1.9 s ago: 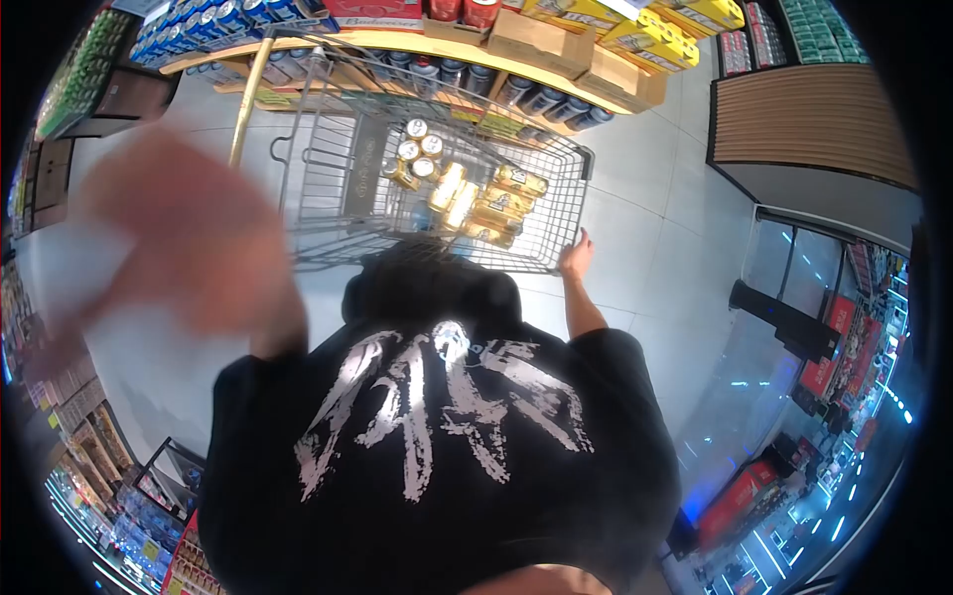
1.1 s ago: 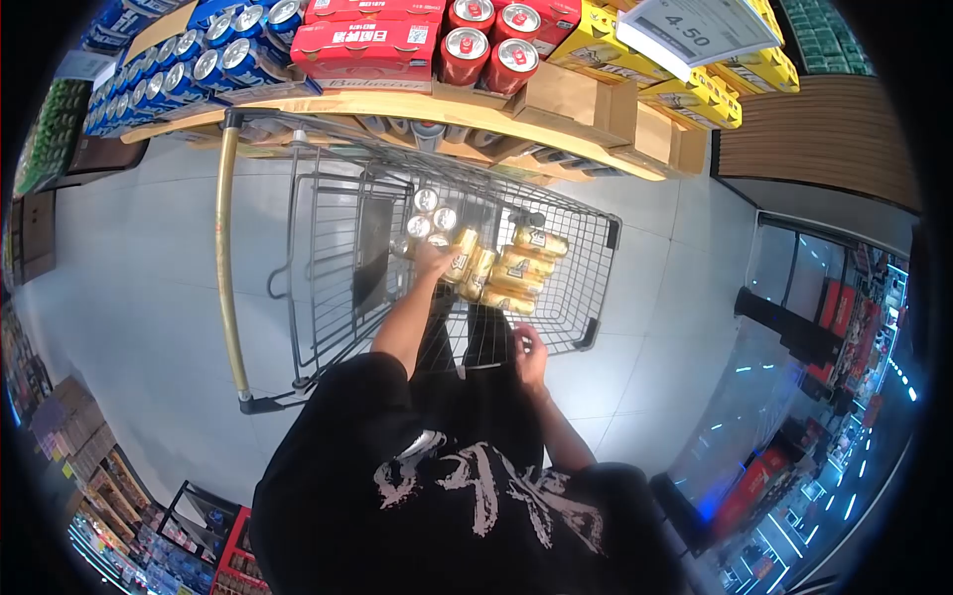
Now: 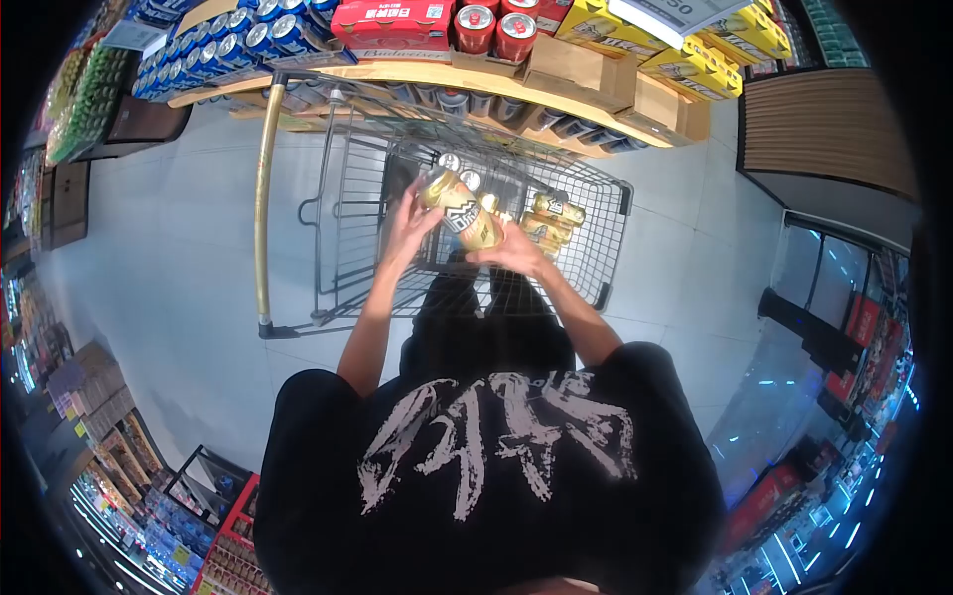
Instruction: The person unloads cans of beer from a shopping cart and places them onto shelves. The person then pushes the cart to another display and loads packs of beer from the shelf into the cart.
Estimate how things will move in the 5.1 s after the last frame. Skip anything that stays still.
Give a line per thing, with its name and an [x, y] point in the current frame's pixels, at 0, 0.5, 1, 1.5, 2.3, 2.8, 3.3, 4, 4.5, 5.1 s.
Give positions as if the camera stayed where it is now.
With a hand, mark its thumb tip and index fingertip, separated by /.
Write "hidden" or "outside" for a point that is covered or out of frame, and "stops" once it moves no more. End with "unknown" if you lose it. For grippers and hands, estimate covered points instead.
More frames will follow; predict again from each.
gold beer can: [462, 210] [480, 198] [539, 222] [583, 221] [581, 211] [575, 158] [591, 33] [549, 29] stops
left hand: [444, 213]/[427, 178] [496, 248]/[494, 218] [554, 282]/[524, 220] [595, 294]/[576, 238] [591, 271]/[577, 205] [570, 204]/[557, 159] [560, 93]/[546, 68] [553, 100]/[551, 66] [556, 104]/[557, 76] [471, 208]/[476, 169]
right hand: [470, 261]/[468, 223] [480, 279]/[476, 249] [539, 224]/[550, 191] [619, 215]/[603, 176] [617, 167]/[600, 165] [597, 148]/[592, 133] [578, 34]/[612, 11] [538, 33]/[565, 8] [538, 32]/[581, 5] [505, 244]/[513, 227]

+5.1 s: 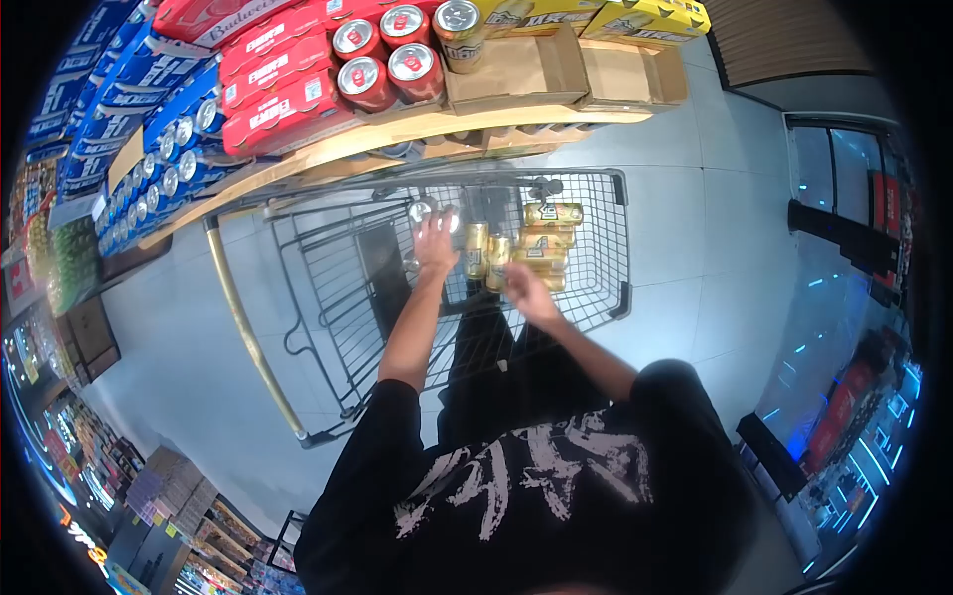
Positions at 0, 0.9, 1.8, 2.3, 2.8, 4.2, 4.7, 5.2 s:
gold beer can: [450, 222] [458, 271] [512, 317] [529, 289] [525, 347] [533, 9] [506, 25] [505, 32]
left hand: [460, 252]/[450, 211] [449, 277]/[414, 246] [509, 374]/[547, 342] [548, 363]/[533, 324] [503, 445]/[567, 397] [506, 30]/outside [473, 23]/[485, 2] [422, 128]/[426, 115]
right hand: [504, 289]/[506, 266] [482, 321]/[477, 273] [572, 325]/[541, 261] [530, 317]/[533, 282] [569, 357]/[538, 308] [530, 27]/outside [498, 42]/outside [496, 48]/outside

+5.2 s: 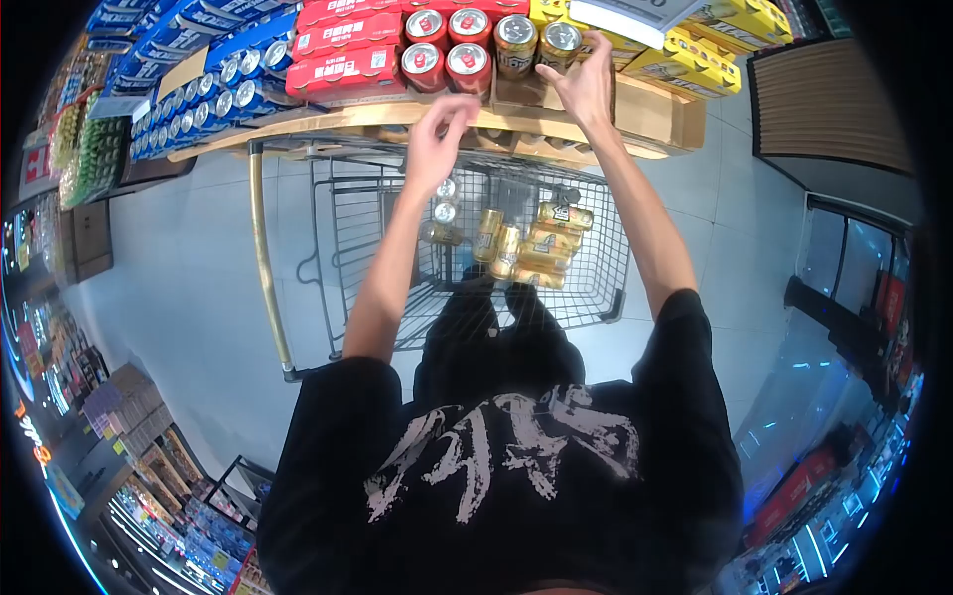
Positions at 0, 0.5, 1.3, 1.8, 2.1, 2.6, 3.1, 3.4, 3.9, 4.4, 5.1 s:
gold beer can: [444, 214] [444, 214] [457, 253] [478, 266] [490, 264] [511, 317] [537, 284] [539, 292] [529, 332] [546, 297] [620, 69]
left hand: [467, 114]/[473, 104] [459, 232]/[433, 205] [446, 279]/[433, 235] [463, 291]/[499, 265] [506, 321]/[511, 288] [482, 370]/[541, 340] [485, 300]/[500, 275] [536, 361]/[510, 300] [487, 372]/[539, 361] [546, 353]/[536, 289] [561, 136]/[562, 88]
right hand: [544, 64]/[592, 32] [490, 281]/[492, 263] [499, 230]/[477, 243] [501, 305]/[507, 286] [509, 328]/[519, 302] [557, 324]/[518, 274] [547, 271]/[554, 239] [547, 276]/[558, 249] [556, 340]/[523, 293] [527, 300]/[543, 263] [604, 90]/[630, 45]

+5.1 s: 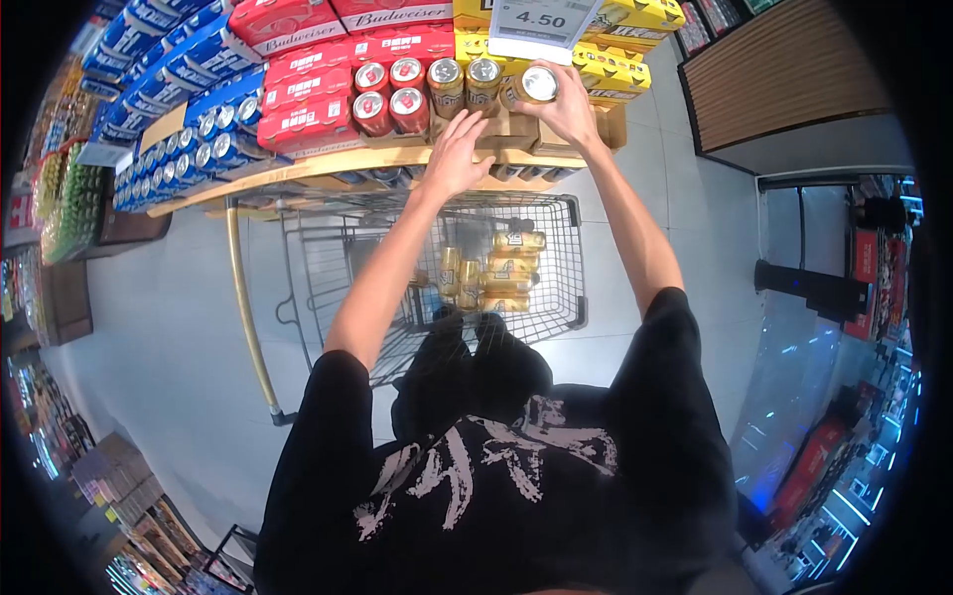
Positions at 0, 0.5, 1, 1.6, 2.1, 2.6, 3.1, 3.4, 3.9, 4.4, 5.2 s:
gold beer can: hidden hidden hidden [407, 227] [418, 231] [423, 306] [450, 296] [476, 318] [493, 345] [482, 285] [473, 241]
left hand: [491, 158]/[486, 116] [484, 106]/[518, 79] [461, 172]/[470, 143] [418, 242]/[402, 205] [416, 242]/[403, 217] [388, 296]/[387, 244] [468, 364]/[427, 295] [467, 365]/[476, 324] [464, 391]/[508, 339] [494, 336]/[471, 292] [472, 291]/[461, 247]
right hand: [519, 109]/[536, 66] [511, 93]/[520, 68] [550, 141]/[570, 117] [487, 325]/[485, 314] [491, 294]/[490, 288] [425, 299]/[408, 304] [428, 330]/[441, 284] [483, 337]/[486, 280] [497, 370]/[486, 317] [475, 289]/[494, 236] [465, 238]/[489, 200]

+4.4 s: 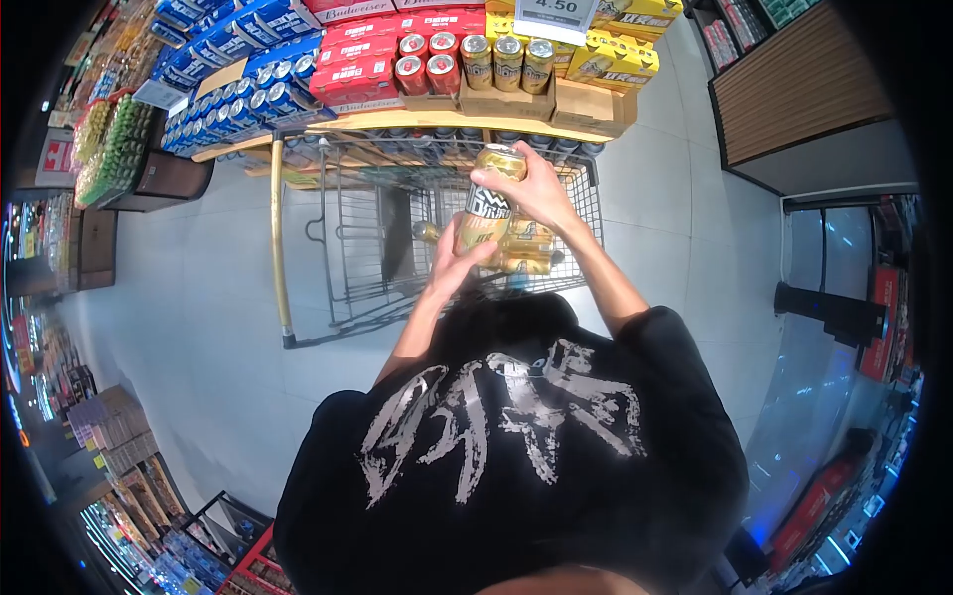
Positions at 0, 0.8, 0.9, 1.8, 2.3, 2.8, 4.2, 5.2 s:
gold beer can: [488, 204] [485, 169] [491, 134] [479, 67] [473, 77] stops
gold beer can: [430, 232] [430, 232] [430, 232] [430, 232] [430, 232] [436, 232] [470, 234] [471, 208]
left hand: [495, 246]/[479, 212] [479, 206]/[474, 174] [488, 169]/[476, 137] [487, 71]/[487, 41] [480, 78]/[480, 59] [433, 234]/[431, 210] [451, 238]/[441, 192] [475, 235]/[448, 206]
right hand: [478, 183]/[501, 157] [475, 153]/[501, 135] [476, 120]/[505, 100] [472, 80]/[486, 51] [468, 87]/[486, 57] [488, 238]/[489, 229] [469, 268]/[468, 255] [463, 176]/[465, 162]

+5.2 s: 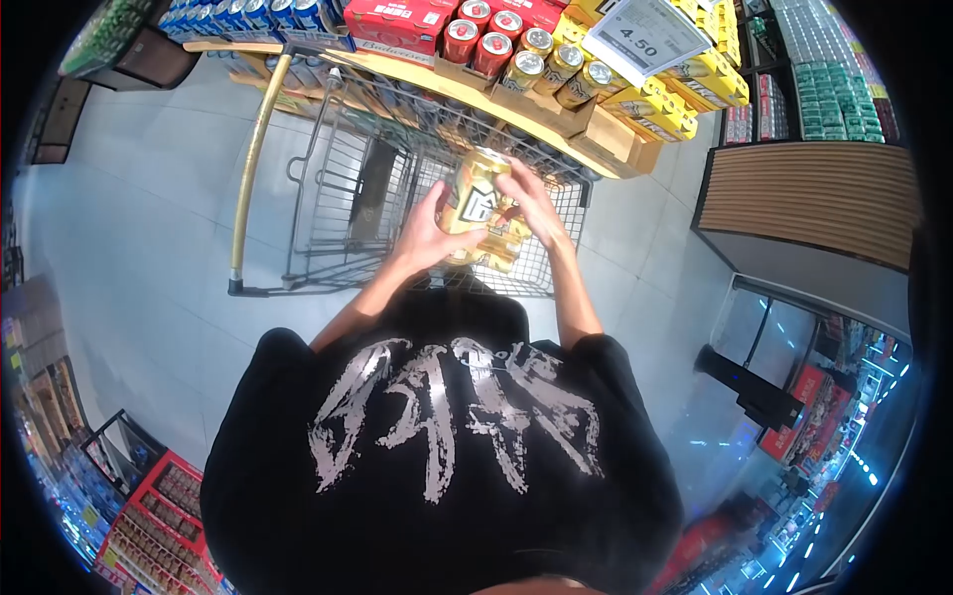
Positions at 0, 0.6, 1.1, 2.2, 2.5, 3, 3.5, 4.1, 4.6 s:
gold beer can: [475, 201] [513, 202] [493, 191] [552, 143] [585, 89] [560, 72] [552, 83] stops
left hand: [476, 234]/[454, 191] [482, 248]/[502, 216] [484, 242]/[469, 198] [543, 190]/[540, 115] [583, 76]/[579, 54] [564, 83]/[578, 57] [556, 93]/[565, 67] [457, 224]/[451, 198] [456, 224]/[439, 206]
right hand: [495, 175]/[494, 157] [537, 168]/[511, 146] [506, 172]/[503, 162] [542, 138]/[570, 118] [572, 83]/[604, 69] [549, 82]/[581, 67] [547, 95]/[574, 76] [486, 234]/[489, 224] [465, 241]/[467, 229]

